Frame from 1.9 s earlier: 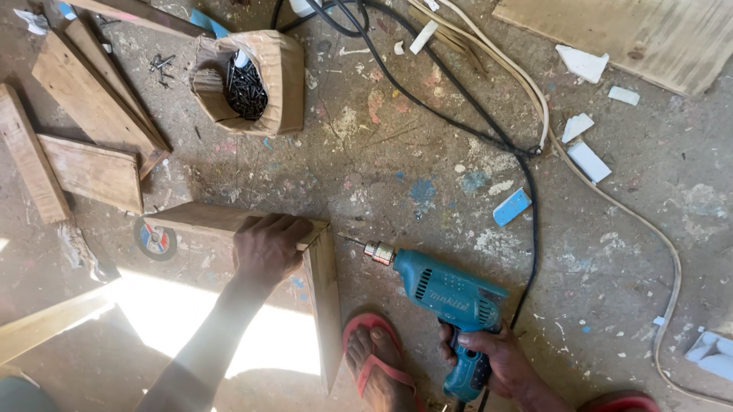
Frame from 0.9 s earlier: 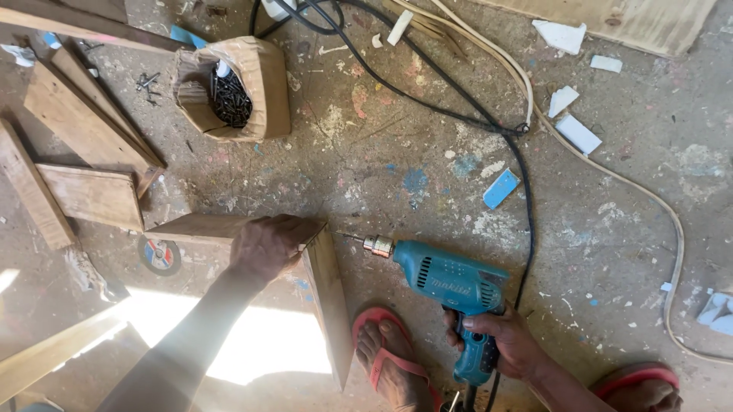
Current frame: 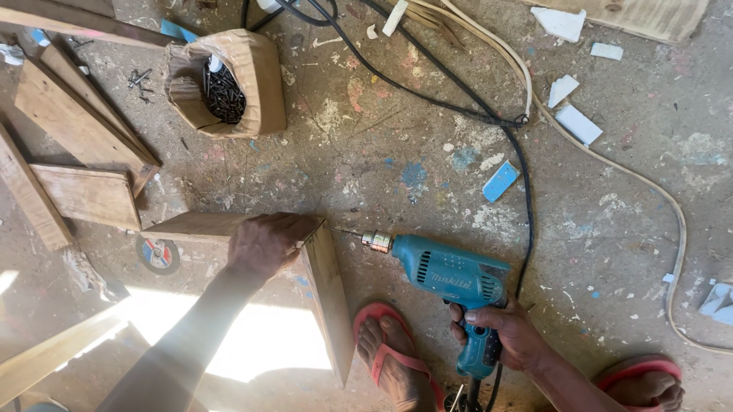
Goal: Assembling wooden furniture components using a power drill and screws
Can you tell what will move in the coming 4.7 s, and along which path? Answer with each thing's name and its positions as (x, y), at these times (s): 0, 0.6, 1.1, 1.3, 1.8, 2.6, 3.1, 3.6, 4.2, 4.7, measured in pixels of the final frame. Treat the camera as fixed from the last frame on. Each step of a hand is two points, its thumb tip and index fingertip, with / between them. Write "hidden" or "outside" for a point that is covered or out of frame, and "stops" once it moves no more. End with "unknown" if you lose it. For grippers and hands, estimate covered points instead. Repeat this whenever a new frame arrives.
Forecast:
teal Makita power drill: (451, 277) (452, 278) (448, 277) (447, 276) (447, 275) (446, 274) (443, 270) (442, 271) (443, 272) (472, 265)
left hand: (297, 228)/(316, 219) (295, 229)/(313, 220) (299, 228)/(318, 219) (300, 230)/(318, 221) (298, 227)/(314, 225) (299, 233)/(318, 221) (301, 232)/(320, 223) (298, 235)/(322, 223) (305, 229)/(318, 228) (272, 249)/(274, 214)
right hand: (472, 320)/(459, 297) (472, 320)/(459, 296) (469, 318)/(454, 294) (469, 317)/(452, 292) (467, 317)/(455, 289) (467, 314)/(457, 284) (464, 311)/(453, 286) (463, 310)/(454, 283) (463, 310)/(449, 280) (495, 308)/(472, 286)

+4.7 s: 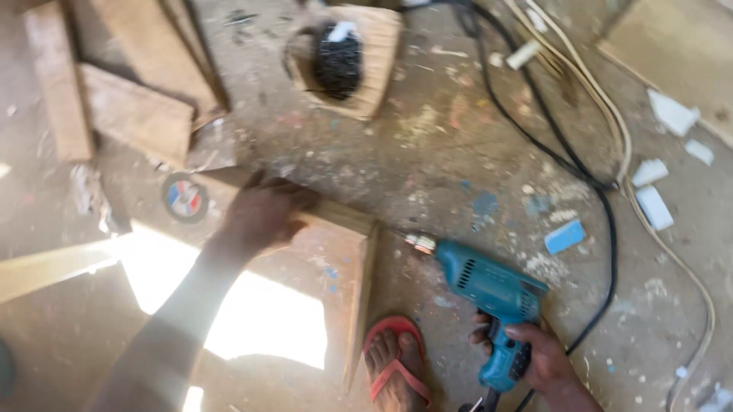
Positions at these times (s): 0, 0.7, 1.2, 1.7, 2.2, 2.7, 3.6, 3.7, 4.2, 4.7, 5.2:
teal Makita power drill: (493, 291) (485, 293) (481, 295) (477, 295) (477, 297) (468, 304) (470, 298) (470, 297) (471, 296) (466, 305) (466, 303)
L-shaped joined wooden boards: (357, 227) (357, 243) (344, 235) (349, 233) (350, 243) stops
left hand: (306, 223)/(317, 189) (320, 230)/(325, 221) (312, 215)/(331, 212) (317, 214)/(335, 212) (314, 225)/(336, 220) (325, 220)/(336, 217) (325, 217)/(339, 215) stops

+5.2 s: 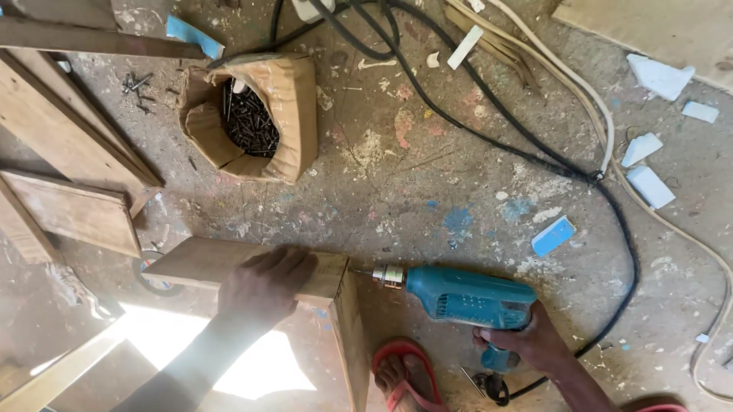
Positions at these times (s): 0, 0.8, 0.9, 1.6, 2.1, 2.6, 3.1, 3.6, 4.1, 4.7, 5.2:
teal Makita power drill: (471, 301) (470, 295) (471, 294) (473, 288) (533, 237) stops
L-shaped joined wooden boards: (330, 280) (332, 276) (333, 275) (335, 271) (330, 243) (331, 217) (344, 182) (353, 180) (348, 176) (346, 201) (333, 218)
left hand: (298, 256)/(310, 255) (301, 255)/(313, 252) (302, 255)/(312, 254) (297, 259)/(314, 252) (306, 262)/(316, 228) (310, 232)/(328, 225) (305, 223)/(321, 193) (309, 217)/(334, 194) (318, 211)/(330, 193) (324, 227)/(327, 202) (327, 227)/(335, 206)
right hand: (487, 335)/(484, 306) (487, 333)/(481, 300) (486, 334)/(482, 306) (496, 332)/(486, 301) (562, 285)/(572, 247) (390, 411)/(410, 316) (438, 285)/(440, 266) (447, 288)/(435, 251) (440, 280)/(432, 243) (395, 317)/(393, 273) (363, 395)/(361, 303)

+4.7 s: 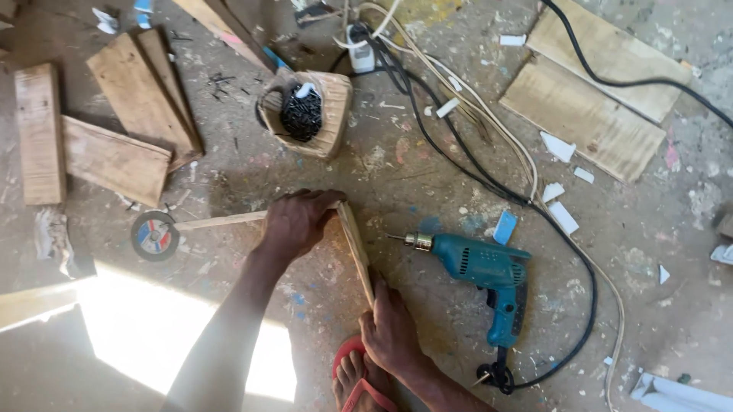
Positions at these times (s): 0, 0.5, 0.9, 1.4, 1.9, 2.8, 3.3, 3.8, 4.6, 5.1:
teal Makita power drill: (486, 265) (486, 265) (483, 263) (464, 288) (462, 307) (458, 314) (460, 316) (443, 297) (426, 289) (425, 283)
L-shaped joined wooden boards: (345, 215) (337, 216) (341, 211) (341, 211) (341, 211) (341, 211) (341, 211) (336, 213) (332, 208) (331, 208)
left hand: (334, 210)/(340, 194) (336, 212)/(344, 199) (348, 230)/(362, 216) (419, 241)/(433, 244) (416, 242)/(432, 257) (397, 238)/(408, 248) (427, 248)/(418, 255) (350, 237)/(330, 188) (350, 225)/(346, 197) (347, 225)/(349, 200)
right hand: (368, 315)/(373, 273) (344, 332)/(350, 272) (504, 284)/(549, 263) (467, 329)/(503, 301) (505, 391)/(468, 317) (462, 369)/(451, 327) (468, 373)/(448, 342) (463, 354)/(430, 308) (446, 341)/(419, 298) (438, 332)/(418, 314)

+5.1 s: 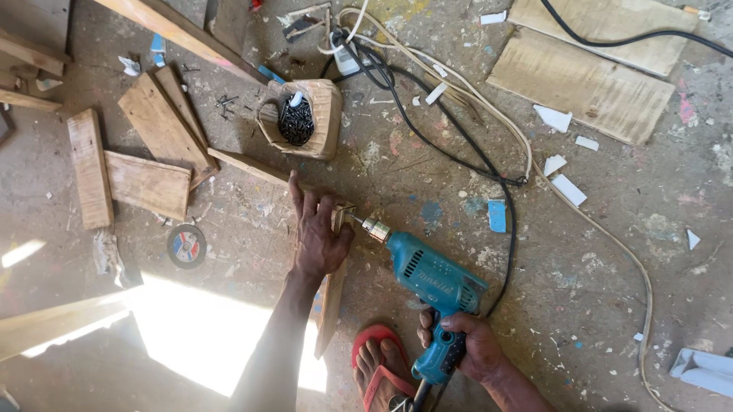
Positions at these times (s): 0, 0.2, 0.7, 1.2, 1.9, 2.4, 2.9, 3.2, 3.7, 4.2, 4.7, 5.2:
teal Makita power drill: (436, 280) (436, 283) (438, 284) (443, 289) (488, 272) (485, 272) (482, 272) (480, 272) (476, 276) (475, 266) stops
L-shaped joined wooden boards: (339, 214) (339, 215) (338, 213) (339, 217) (331, 198) stops
left hand: (344, 227)/(343, 203) (343, 229)/(343, 202) (344, 227)/(342, 203) (344, 227)/(342, 205) (226, 127)/(225, 110) (268, 114)/(271, 121) (280, 100)/(271, 97) (273, 100)/(271, 101) (270, 93)/(274, 94) (288, 116)/(293, 110) (279, 87)/(284, 86) (343, 194)/(331, 175)
right hand: (446, 327)/(426, 311) (448, 328)/(428, 309) (453, 328)/(431, 309) (462, 333)/(435, 313) (506, 312)/(475, 298) unknown

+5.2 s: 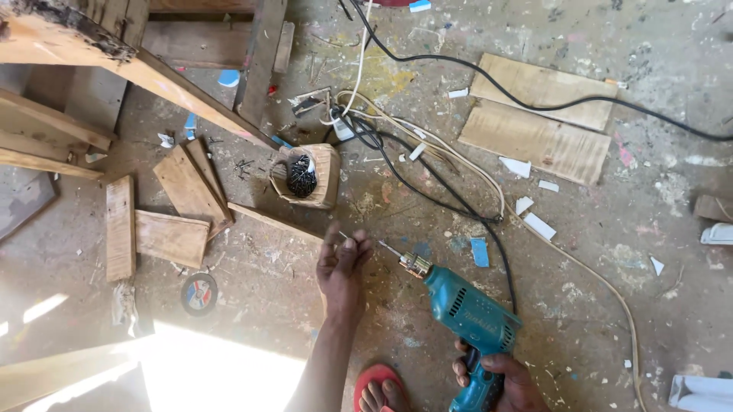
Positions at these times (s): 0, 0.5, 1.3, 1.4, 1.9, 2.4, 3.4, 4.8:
teal Makita power drill: (472, 316) (470, 318) (470, 324) (473, 325) (473, 324) (468, 330) (533, 303) (478, 327)
small dark screw: (345, 236) (368, 237) (375, 245) (381, 245) (371, 238) hidden hidden (382, 254)
left hand: (352, 244)/(342, 228) (365, 242)/(369, 234) (415, 267)/(423, 253) (427, 277)/(435, 254) (456, 270)/(445, 274) (456, 272)/(445, 279) (403, 273)/(399, 277) (382, 256)/(389, 259)
right hand: (483, 365)/(459, 347) (478, 369)/(459, 341) (485, 375)/(459, 360) (490, 376)/(464, 365) (491, 371)/(473, 370) (485, 373)/(457, 360) (548, 350)/(518, 326) (491, 370)/(471, 346)

